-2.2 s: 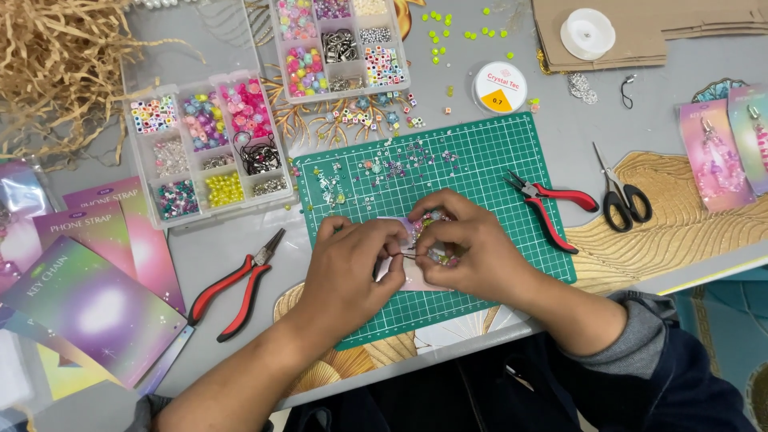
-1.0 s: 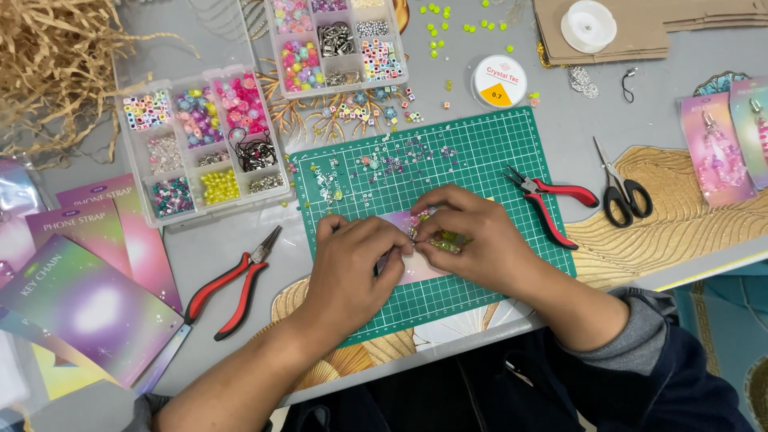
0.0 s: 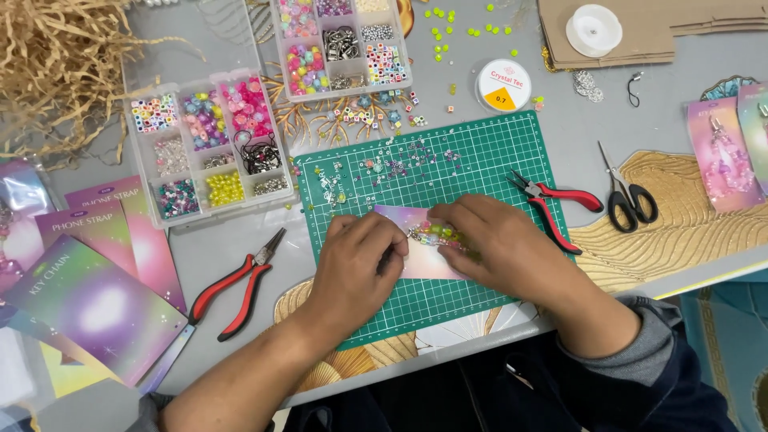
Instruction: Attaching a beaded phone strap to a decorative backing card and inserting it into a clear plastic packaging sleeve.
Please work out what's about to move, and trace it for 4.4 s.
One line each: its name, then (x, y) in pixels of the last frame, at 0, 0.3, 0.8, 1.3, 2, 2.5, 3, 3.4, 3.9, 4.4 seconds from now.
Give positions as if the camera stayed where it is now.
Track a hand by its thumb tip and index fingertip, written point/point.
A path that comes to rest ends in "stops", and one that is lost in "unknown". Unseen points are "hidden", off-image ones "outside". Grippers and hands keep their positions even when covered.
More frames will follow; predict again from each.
beaded phone strap: (434, 235) (435, 233) (415, 214) (398, 205) (395, 206) (395, 206) (397, 211) (394, 207) (399, 211) (402, 221)
pastel backing card: (426, 246) (428, 246) (441, 249) (428, 253) (431, 251) (431, 248) (435, 236) stops
left hand: (396, 249)/(403, 254) (398, 248)/(402, 253) (397, 247)/(400, 253) (403, 247)/(404, 245) (402, 245)/(405, 243) (399, 247)/(408, 242) (403, 249)/(410, 235) (402, 249)/(403, 232) (400, 245)/(405, 234) (399, 247)/(402, 241)
right hand: (442, 244)/(434, 217) (438, 241)/(432, 219) (433, 220)/(431, 183) (420, 233)/(421, 186) (408, 246)/(417, 222) (415, 244)/(422, 228) (415, 239)/(419, 231) (411, 244)/(409, 231) (414, 248)/(415, 237) (432, 245)/(421, 245)

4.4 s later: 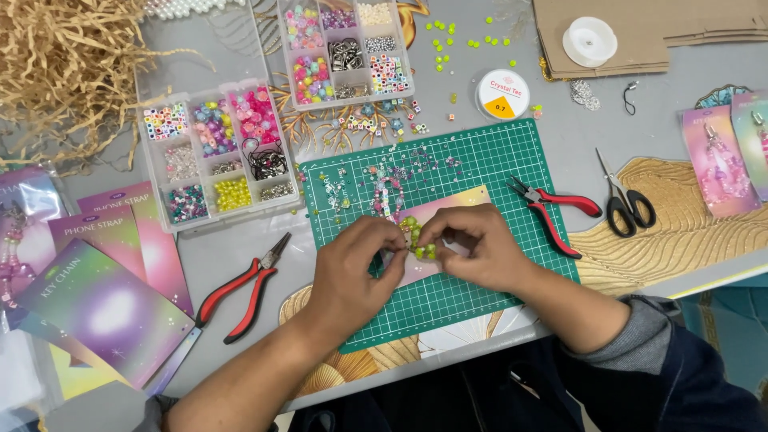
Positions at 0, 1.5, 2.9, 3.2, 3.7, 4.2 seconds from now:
beaded phone strap: (404, 226) (402, 235) (411, 248) (415, 255) (419, 243) (425, 245)
left hand: (401, 251)/(404, 245) (416, 250)/(408, 256) (407, 259)/(399, 266) (402, 251)/(396, 257) (402, 245)/(396, 251) (405, 245)/(399, 251)
right hand: (434, 249)/(423, 249) (437, 300)/(425, 288) (443, 268)/(425, 266) (454, 277)/(439, 292) (433, 271)/(455, 250) (429, 262)/(447, 257)

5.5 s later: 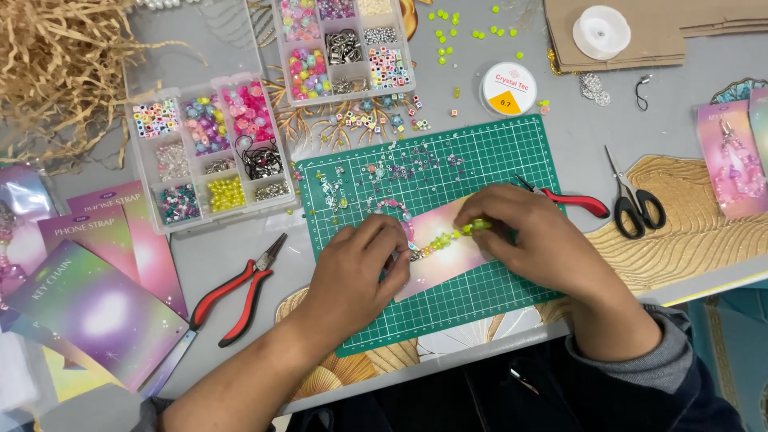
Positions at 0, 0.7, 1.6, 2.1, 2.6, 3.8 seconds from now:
beaded phone strap: (426, 244) (409, 234) (416, 244) (419, 244) (407, 242) (417, 249)
pastel backing card: (442, 246) (437, 243) (438, 248) (433, 253) stops
left hand: (410, 250)/(403, 254) (405, 250)/(403, 254) (398, 248)/(394, 252) stops
right hand: (480, 233)/(460, 224) (418, 252)/(422, 252) (424, 267)/(433, 252) (446, 252)/(442, 256) (406, 250)/(413, 249) (405, 269)/(416, 254)

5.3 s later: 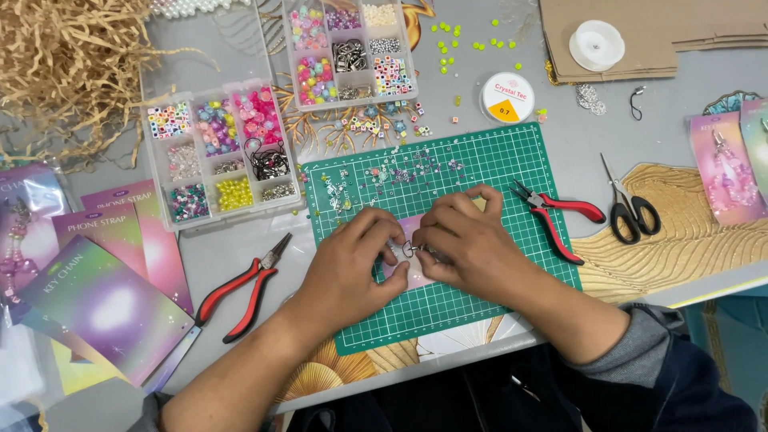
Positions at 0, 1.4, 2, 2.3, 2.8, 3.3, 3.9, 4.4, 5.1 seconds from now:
beaded phone strap: (415, 250) (403, 246) (411, 252) (416, 250) (424, 248) (404, 254) (397, 253) (402, 251) (409, 247)
left hand: (404, 262)/(401, 247) (408, 255)/(402, 247) (403, 253)/(407, 252) (410, 259)/(406, 258) (400, 258)/(398, 255) (401, 266)/(393, 233) (401, 273)/(386, 212) (403, 271)/(386, 209) (387, 265)/(389, 222)
right hand: (412, 247)/(421, 245) (404, 237)/(406, 237) (415, 242)/(416, 243) (406, 240)/(412, 243) (413, 240)/(418, 241) (396, 241)/(405, 242) (385, 240)/(400, 245) (377, 236)/(392, 240) (396, 253)/(394, 243)

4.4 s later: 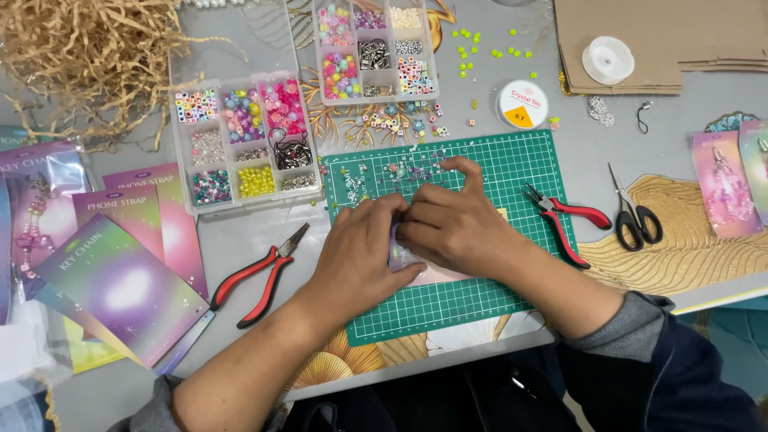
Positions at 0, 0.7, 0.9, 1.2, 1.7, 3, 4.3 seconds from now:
beaded phone strap: (416, 245) (426, 242) (446, 237) (453, 238) (458, 248) (469, 253) (456, 259)
pastel backing card: (442, 252) (442, 253) (447, 251) (447, 251) (452, 253) (467, 254) (452, 262)
red-handled cutting pliers: (560, 215) (560, 215) (560, 215) (560, 215) (560, 215) (560, 215) (581, 179)
left hand: (418, 265)/(405, 202) (403, 258)/(407, 215) (403, 256)/(395, 240) (408, 250)/(397, 245) (389, 240)/(394, 236) (429, 275)/(448, 254) (354, 243)/(352, 239)
right hand: (395, 229)/(409, 233) (413, 245)/(412, 236) (458, 258)/(453, 232) (472, 263)/(459, 251) (459, 265)/(447, 238) (485, 253)/(477, 241) (562, 206)/(597, 176)

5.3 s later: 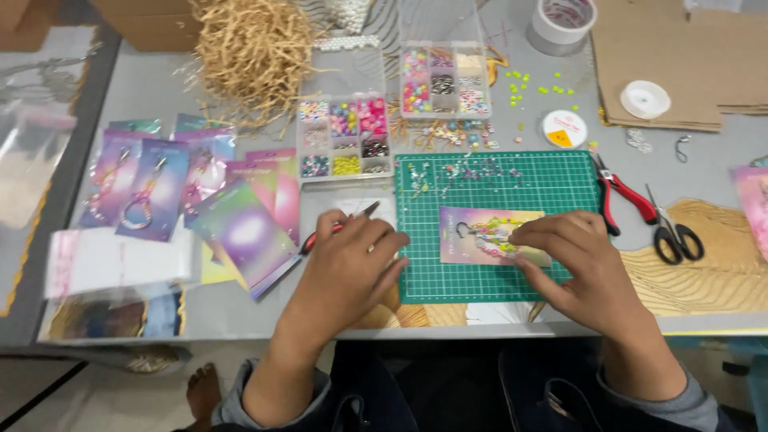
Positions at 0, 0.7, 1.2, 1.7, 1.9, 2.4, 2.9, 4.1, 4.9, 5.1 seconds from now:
clear plastic sleeve: hidden (183, 281) (146, 301) (443, 301) (491, 267) (498, 218) (473, 233) (450, 233) (459, 226) (457, 222)
left hand: (403, 257)/(401, 248) (196, 285)/(180, 274) (121, 320)/(131, 308) (417, 269)/(424, 259) (477, 276)/(470, 243) (476, 260)/(476, 232) (476, 265)/(450, 212) (467, 268)/(459, 225) (452, 265)/(447, 243) (449, 270)/(441, 247)
right hand: (516, 260)/(514, 245) (292, 332)/(290, 322) (291, 315)/(284, 302) (479, 272)/(482, 268) (521, 226)/(524, 233) (562, 205)/(582, 161) (496, 254)/(504, 219) (468, 263)/(474, 248) (485, 255)/(494, 212) (488, 238)/(498, 201)

